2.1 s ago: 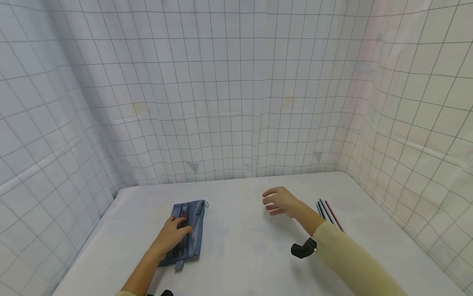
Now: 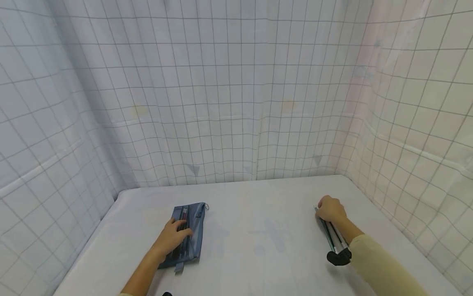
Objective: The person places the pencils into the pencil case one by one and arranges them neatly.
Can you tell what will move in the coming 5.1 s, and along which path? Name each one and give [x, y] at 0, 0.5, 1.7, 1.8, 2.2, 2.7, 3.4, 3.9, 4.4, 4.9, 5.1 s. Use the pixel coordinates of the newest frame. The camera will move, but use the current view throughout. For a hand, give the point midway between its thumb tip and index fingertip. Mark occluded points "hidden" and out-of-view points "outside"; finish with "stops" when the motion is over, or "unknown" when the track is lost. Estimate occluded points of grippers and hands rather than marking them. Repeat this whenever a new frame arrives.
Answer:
green pencil: [326, 230] [325, 229] [306, 223] [303, 223] [294, 224] [277, 227] [263, 227] [254, 227] [235, 232] [217, 232] [208, 231]
right hand: [311, 211] [311, 212] [288, 206] [286, 206] [276, 206] [261, 209] [250, 210] [241, 210] [220, 214] [203, 216] [198, 214]

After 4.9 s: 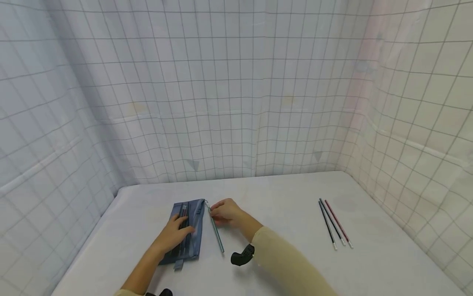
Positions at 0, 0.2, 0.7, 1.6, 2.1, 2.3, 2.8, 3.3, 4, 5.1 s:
green pencil: [216, 229] [209, 228] [202, 227] [190, 225] hidden hidden hidden hidden hidden hidden
right hand: [202, 212] [197, 210] [193, 207] [189, 207] [194, 208] [197, 208] [205, 208] [218, 205] [248, 200] [281, 196]

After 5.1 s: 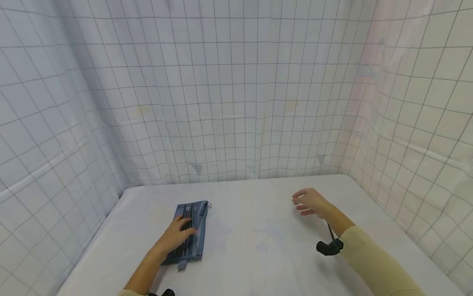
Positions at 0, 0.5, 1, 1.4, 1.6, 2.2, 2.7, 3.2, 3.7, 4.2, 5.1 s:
black pencil with white end: [330, 229] [330, 229] [330, 229] [329, 227] [330, 227] [325, 222] [310, 221] [300, 221] [286, 220] [270, 222] [240, 223]
right hand: [286, 199] [303, 199] [315, 205] [315, 210] [315, 209] [312, 202] [297, 201] [289, 200] [275, 200] [258, 201] [229, 204]

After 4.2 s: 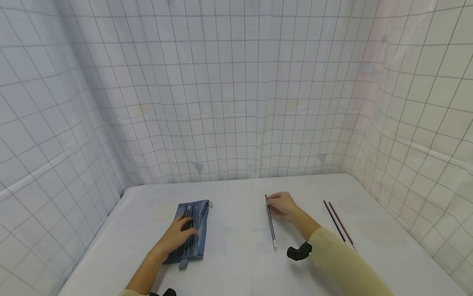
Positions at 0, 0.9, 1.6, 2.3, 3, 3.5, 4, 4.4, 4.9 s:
black pencil with white end: [271, 222] [241, 223] [223, 228] [211, 229] [200, 227] [198, 229] [195, 230] hidden hidden
right hand: [259, 201] [230, 203] [212, 207] [201, 208] [196, 206] [191, 218] [192, 218] [201, 212] [216, 207]

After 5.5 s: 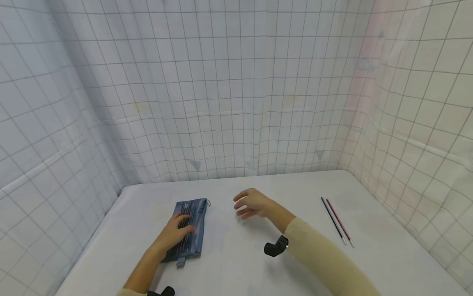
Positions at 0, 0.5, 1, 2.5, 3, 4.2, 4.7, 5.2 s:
dark blue pencil with white end: [333, 220] [333, 220] [333, 220] [333, 220] [332, 220] [325, 215] [315, 215] [301, 215]
right hand: [228, 202] [242, 201] [258, 198] [314, 201] [321, 208] [313, 203] [300, 202] [289, 203]

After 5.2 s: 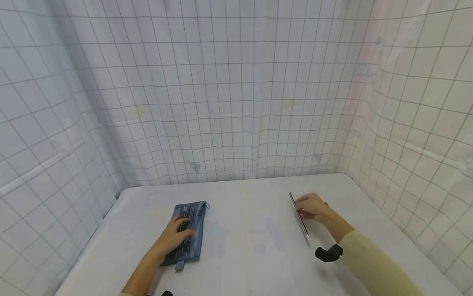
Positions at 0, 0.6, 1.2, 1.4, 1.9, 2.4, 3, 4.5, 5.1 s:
dark blue pencil with white end: [299, 218] [285, 220] [265, 221] [258, 222] [240, 225] [220, 230] [202, 230] hidden hidden
right hand: [288, 206] [274, 207] [253, 207] [246, 209] [227, 213] [208, 218] [193, 215] [207, 207] [220, 206]

